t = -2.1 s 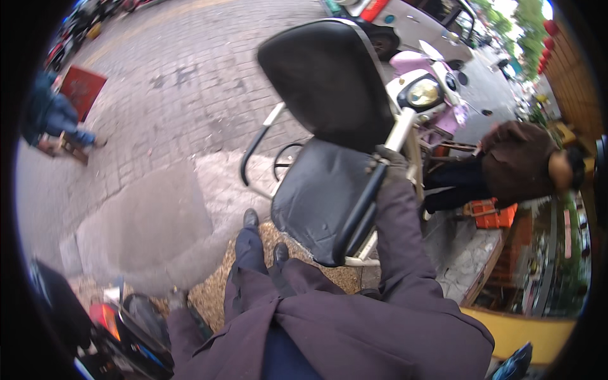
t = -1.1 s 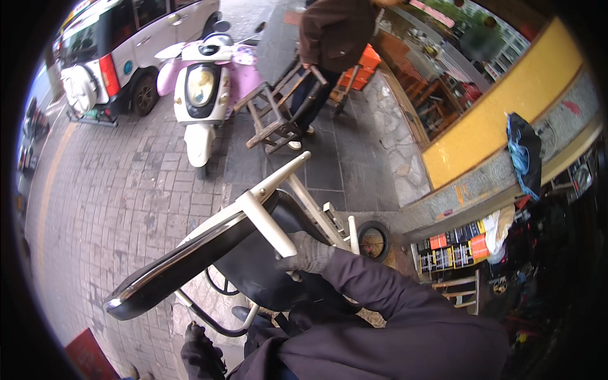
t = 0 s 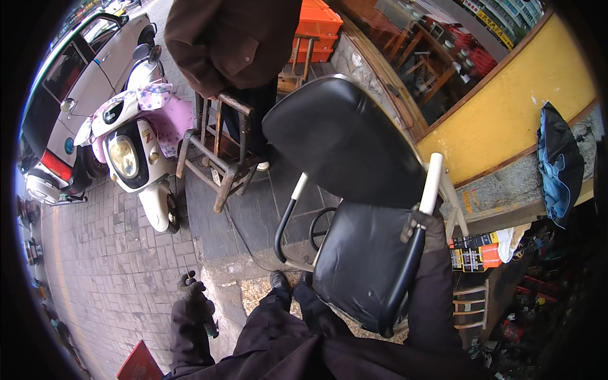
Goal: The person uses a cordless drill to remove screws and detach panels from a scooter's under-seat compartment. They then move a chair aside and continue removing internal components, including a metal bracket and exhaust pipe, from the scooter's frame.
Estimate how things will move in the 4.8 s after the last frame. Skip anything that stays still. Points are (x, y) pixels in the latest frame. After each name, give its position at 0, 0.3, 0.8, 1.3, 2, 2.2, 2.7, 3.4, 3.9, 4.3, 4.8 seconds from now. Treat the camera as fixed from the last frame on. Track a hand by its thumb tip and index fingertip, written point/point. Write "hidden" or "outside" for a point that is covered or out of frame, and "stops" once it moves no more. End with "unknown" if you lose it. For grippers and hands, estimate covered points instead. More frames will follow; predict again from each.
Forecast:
black padded armchair with cream frame: (359, 201) (364, 151) (333, 61) (358, 66) (349, 50) (346, 41) (357, 43) (344, 44) (340, 41) (333, 40) (369, 85)
teal cordless drill: (208, 316) (203, 302) (191, 282) (264, 117) (281, 93) (275, 78) (276, 66) (274, 67) (275, 58) (282, 48) (383, 138)
left hand: (201, 284)/(193, 272) (192, 269)/(185, 257) (183, 244)/(178, 238) (276, 102)/(278, 98) (289, 91)/(287, 96) (286, 76)/(283, 81) (289, 62)/(285, 66) (283, 57)/(278, 60) (282, 47)/(278, 48) (288, 40)/(286, 38) (387, 127)/(376, 124)
right hand: (413, 214)/(416, 207) (413, 143)/(415, 147) (380, 68)/(381, 73) (400, 112)/(403, 116) (405, 122)/(409, 124) (404, 110)/(409, 112) (400, 97)/(404, 99) (389, 80)/(392, 81) (379, 74)/(381, 75) (369, 77)/(379, 76) (404, 133)/(408, 132)

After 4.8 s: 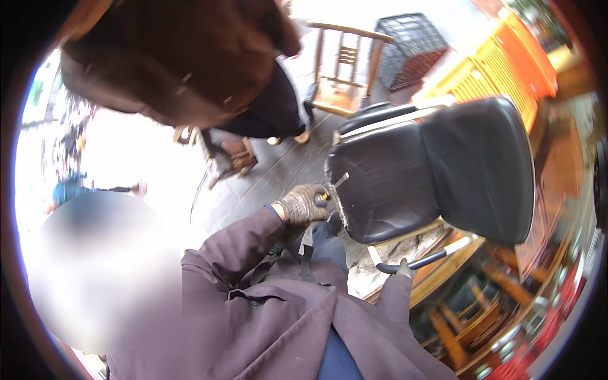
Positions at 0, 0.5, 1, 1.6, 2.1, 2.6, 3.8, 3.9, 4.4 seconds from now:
black padded armchair with cream frame: (427, 176) (416, 183) (416, 183) hidden hidden hidden hidden hidden hidden
teal cordless drill: (306, 215) (237, 314) (213, 348) (218, 351) (157, 350) (117, 334) (115, 337) (116, 339) (135, 353)
left hand: (325, 213)/(328, 197) (232, 303)/(229, 293) (207, 345)/(208, 344) (204, 349)/(210, 350) (148, 347)/(150, 348) (116, 347)/(117, 345) (119, 347)/(119, 345) (119, 349)/(119, 346) (136, 360)/(140, 360)
right hand: (403, 258)/(411, 264) (359, 237)/(364, 239) (244, 256)/(246, 250) (121, 284)/(124, 280) (131, 321)/(131, 316) (117, 332)/(118, 332) (115, 338)/(120, 338) (117, 340)/(121, 340) (120, 345)/(121, 344)

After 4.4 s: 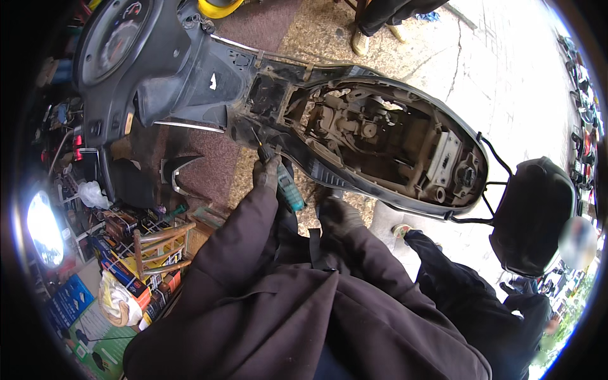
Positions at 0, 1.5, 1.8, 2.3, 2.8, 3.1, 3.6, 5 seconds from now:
teal cordless drill: (286, 184) (246, 129) (246, 129) (246, 129) (241, 136) (245, 133) (360, 164) (381, 164)
left hand: (277, 155)/(271, 156) (315, 129)/(315, 118) (327, 133)/(327, 121) (319, 134)/(318, 123) (247, 127)/(231, 119) (252, 120)/(242, 117) (339, 132)/(345, 138) (363, 139)/(364, 147)
right hand: (321, 218)/(328, 198) (469, 201)/(483, 210) (468, 199)/(480, 207) (467, 198)/(478, 206) (468, 199)/(480, 208) (467, 197)/(481, 206) (352, 174)/(357, 156) (371, 168)/(370, 165)

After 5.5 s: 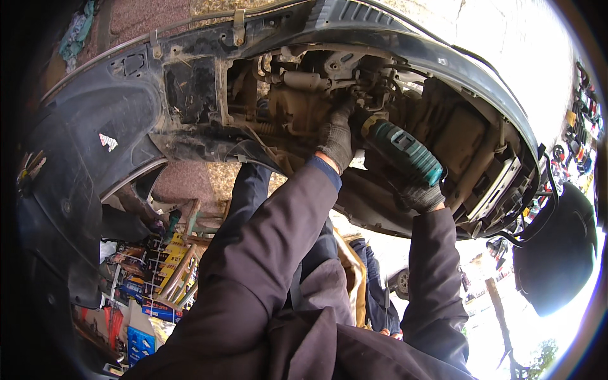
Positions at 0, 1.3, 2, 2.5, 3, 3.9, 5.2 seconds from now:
teal cordless drill: (401, 152) (410, 144) (431, 156) (344, 181) (341, 185) (378, 195) (424, 211)
dusty metal canister with pipe: (302, 81) (302, 81) (302, 81) (302, 81) (302, 81) (302, 81) (319, 81)
left hand: (349, 99)/(359, 104) (321, 101)/(327, 92) (278, 85)/(276, 81) (174, 112)/(171, 113) (233, 94)/(227, 76) (299, 94)/(298, 70) (322, 103)/(317, 74)
right hand: (388, 167)/(385, 153) (388, 168)/(389, 150) (405, 182)/(406, 165) (332, 220)/(335, 195) (324, 214)/(327, 196) (354, 218)/(349, 196) (400, 234)/(391, 212)

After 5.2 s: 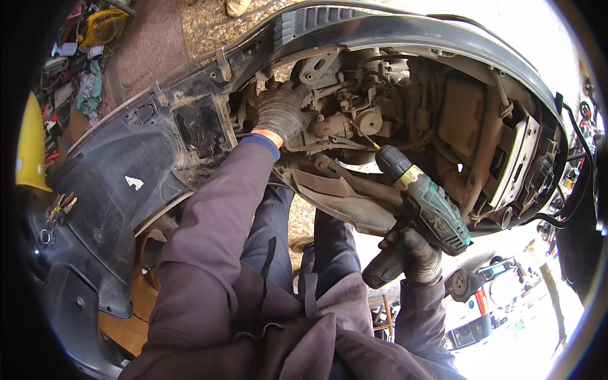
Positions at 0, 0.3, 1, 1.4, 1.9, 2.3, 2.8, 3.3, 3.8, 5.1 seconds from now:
teal cordless drill: (427, 207) (420, 210) (419, 211) (418, 205) (388, 172) (543, 217) (537, 181) (553, 182) (549, 193) (549, 193)
dusty metal canister with pipe: (302, 95) (309, 99) (314, 96) (313, 95) hidden hidden hidden hidden hidden (311, 98)
left hand: (314, 115)/(303, 88) (318, 106)/(305, 87) (318, 110)/(303, 83) (316, 101)/(297, 89) (305, 101)/(297, 89) (312, 106)/(300, 89) (321, 111)/(301, 87) (317, 108)/(302, 87) (317, 114)/(305, 92) (316, 113)/(307, 92)
right hand: (406, 238)/(400, 214) (397, 243)/(396, 214) (396, 241)/(394, 214) (395, 230)/(393, 209) (358, 190)/(359, 173) (532, 237)/(522, 213) (537, 207)/(533, 204) (538, 206)/(538, 204) (421, 176)/(438, 152) (324, 115)/(317, 96)

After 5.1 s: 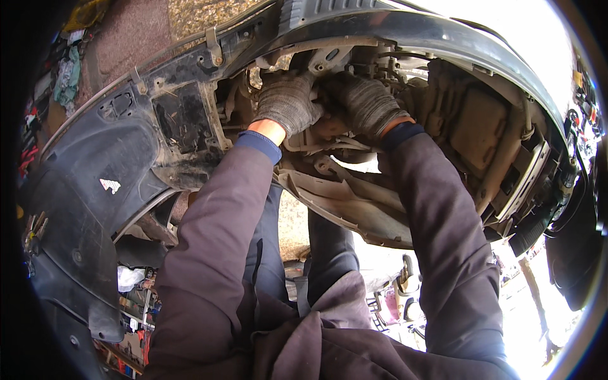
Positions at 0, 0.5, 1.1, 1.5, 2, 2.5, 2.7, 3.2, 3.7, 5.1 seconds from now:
dusty metal canister with pipe: (317, 91) (316, 93) (297, 93) (294, 93) (302, 95) (309, 90) (311, 88) (309, 81) (308, 84) (303, 99)
left hand: (320, 109)/(308, 84) (320, 108)/(311, 82) (286, 91)/(283, 75) (266, 101)/(261, 86) (261, 100)/(248, 88) (261, 89)/(258, 76) (270, 91)/(264, 80) (274, 82)/(265, 76) (268, 95)/(260, 81) (292, 85)/(291, 81)
right hand: (328, 111)/(321, 89) (327, 123)/(321, 90) (328, 105)/(324, 81) (335, 101)/(327, 79) (329, 102)/(330, 82) (328, 101)/(329, 79) (333, 99)/(334, 79) (340, 88)/(338, 75) (342, 91)/(338, 78) (330, 109)/(330, 91)

